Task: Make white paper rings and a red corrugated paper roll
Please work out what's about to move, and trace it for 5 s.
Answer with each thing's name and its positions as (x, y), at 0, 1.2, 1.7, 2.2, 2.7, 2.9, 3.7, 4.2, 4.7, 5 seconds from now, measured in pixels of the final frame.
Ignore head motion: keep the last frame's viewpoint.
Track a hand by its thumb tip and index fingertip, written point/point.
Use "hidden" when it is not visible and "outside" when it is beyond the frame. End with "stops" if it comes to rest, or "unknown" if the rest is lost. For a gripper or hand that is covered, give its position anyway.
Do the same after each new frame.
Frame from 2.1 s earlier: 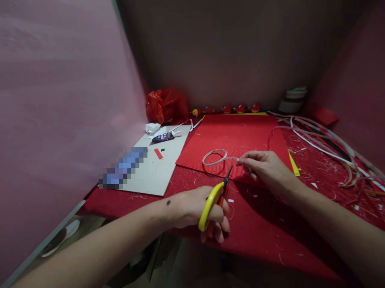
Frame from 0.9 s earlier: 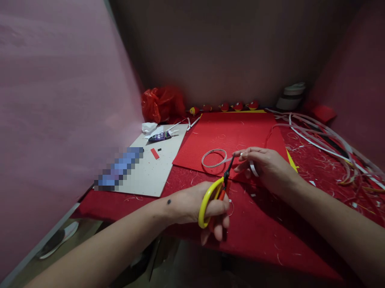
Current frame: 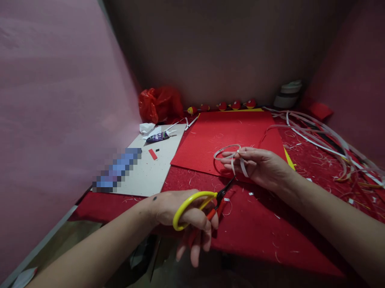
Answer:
scissors with red and yellow handles: (209, 203) (185, 147) stops
white paper ring: (227, 154) (217, 158) (206, 134) (205, 141) stops
short white paper strip: (243, 166) (247, 169) (249, 166) (245, 172) (231, 162) (231, 162) (232, 165) (232, 165) (232, 163) (232, 162)
left hand: (213, 230)/(223, 231) (216, 146)/(220, 149) (200, 142)/(202, 143) (233, 161)/(231, 164) (229, 161)/(227, 165) (229, 162)/(228, 166) (233, 167)/(229, 169) (232, 167)/(230, 170) (227, 162)/(227, 161) (229, 162)/(230, 164)
right hand: (239, 155)/(235, 155) (243, 160)/(245, 164) (239, 155)/(237, 158) (231, 162)/(235, 171) (230, 162)/(230, 169) (231, 162)/(232, 170) (232, 166)/(233, 174) (233, 167)/(235, 174) (234, 164)/(236, 172) (234, 163)/(235, 171)

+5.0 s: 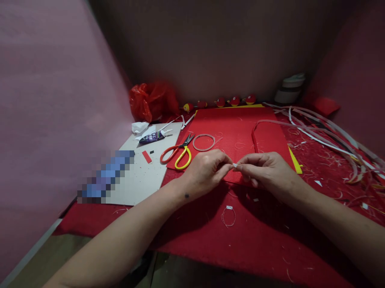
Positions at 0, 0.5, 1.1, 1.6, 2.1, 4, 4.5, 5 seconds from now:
long white paper strip: hidden hidden hidden hidden hidden (355, 138) (349, 86) (320, 37)
left hand: (231, 166)/(232, 169) (231, 168)/(231, 171) (232, 169)/(233, 172) (231, 168)/(234, 174) (229, 168)/(231, 173) (363, 144)/(362, 152) (377, 133)/(363, 134) (303, 48)/(304, 46)

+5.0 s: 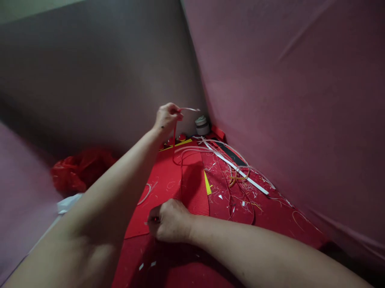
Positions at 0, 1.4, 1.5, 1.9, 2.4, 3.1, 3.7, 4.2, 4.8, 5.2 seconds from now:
short white paper strip: hidden (152, 221) (150, 222) (145, 231) (156, 204) (158, 213) (156, 217) (156, 220) (156, 219) hidden
long white paper strip: (185, 109) (94, 235) (95, 235) (100, 232) (98, 237) (86, 238) (86, 237) (90, 235) stops
left hand: (180, 115)/(181, 114) (154, 221)/(155, 221) (159, 219)/(158, 219) (157, 219)/(159, 218) (156, 215)/(155, 216) (151, 216)/(155, 218) (153, 218)/(157, 220) stops
right hand: (152, 225)/(148, 226) (157, 221)/(156, 229) (156, 223)/(154, 229) (150, 232)/(153, 240) (156, 206)/(159, 213) (157, 213)/(160, 220) (154, 219)/(159, 226) stops

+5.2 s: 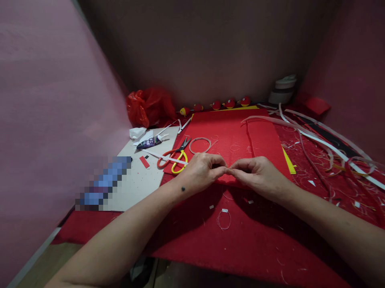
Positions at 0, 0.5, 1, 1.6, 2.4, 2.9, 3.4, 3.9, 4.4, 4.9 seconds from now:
short white paper strip: hidden hidden hidden hidden hidden hidden hidden (240, 183) (238, 172) (234, 169)
long white paper strip: (171, 159) (170, 162) (170, 161) (224, 171) (221, 165) (217, 164) (214, 164) (224, 152) (242, 129) (249, 126)
left hand: (227, 169)/(227, 173) (230, 172)/(228, 169) (225, 172)/(226, 176) (217, 172)/(217, 173) (208, 164)/(205, 167) (200, 160)/(198, 163) (198, 158)/(197, 159) (216, 131)/(212, 139) (190, 142)/(189, 140) (176, 159)/(172, 164)
right hand: (229, 171)/(229, 180) (234, 170)/(236, 180) (234, 172)/(235, 182) (233, 174)/(240, 182) (236, 168)/(243, 179) (235, 171)/(236, 179) (231, 173)/(233, 181) (232, 166)/(232, 171) (240, 154)/(241, 155) (244, 151)/(244, 153)

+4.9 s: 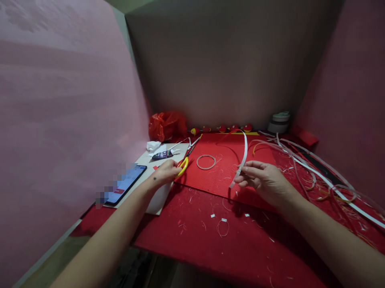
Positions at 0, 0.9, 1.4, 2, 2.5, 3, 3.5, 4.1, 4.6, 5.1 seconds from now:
scissors with red and yellow handles: (183, 162) (234, 190) (233, 189) (234, 189) (234, 189) (231, 185) (230, 151) (215, 152) (222, 162) (220, 174)
long white paper strip: (246, 149) (249, 147) (249, 147) (248, 148) (251, 147) (247, 150) (231, 171) (244, 167) (256, 162) (257, 161)
left hand: (186, 170)/(182, 174) (232, 206)/(227, 202) (229, 207)/(226, 200) (233, 207)/(228, 199) (230, 210)/(226, 199) (234, 193)/(227, 193) (225, 165)/(228, 161) (226, 165)/(222, 160) (213, 174)/(214, 169) (213, 182)/(208, 179)
right hand: (242, 168)/(243, 170) (242, 167)/(241, 169) (242, 167)/(243, 170) (243, 167)/(245, 169) (243, 166)/(246, 168) (241, 169)/(245, 171) (239, 177)/(234, 176) (233, 175)/(229, 175) (240, 168)/(238, 171) (241, 168)/(239, 169)

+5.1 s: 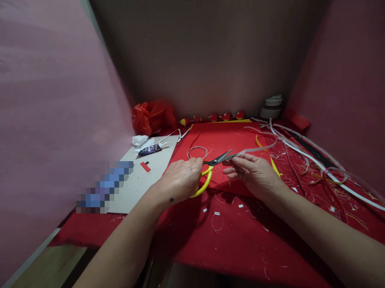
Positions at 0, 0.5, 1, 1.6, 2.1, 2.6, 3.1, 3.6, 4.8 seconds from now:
scissors with red and yellow handles: (208, 169) (208, 170) (209, 171) (208, 150) (203, 148) (200, 147) (188, 141) (185, 139) (204, 148)
long white paper strip: (250, 150) (251, 150) (251, 150) (241, 152) (234, 152) (230, 153) (231, 147) (236, 143) (257, 153)
left hand: (204, 176)/(199, 174) (203, 178)/(199, 175) (206, 174)/(203, 172) (212, 164)/(211, 160) (204, 163)/(204, 159) (202, 162)/(200, 160) (193, 157)/(191, 152) (195, 154)/(191, 149) (211, 165)/(208, 159)
right hand: (233, 159)/(231, 160) (233, 160)/(231, 160) (234, 159)/(233, 160) (236, 155)/(235, 156) (241, 152)/(241, 153) (244, 150)/(245, 151) (258, 145)/(260, 143) (270, 140)/(271, 138) (236, 159)/(232, 159)

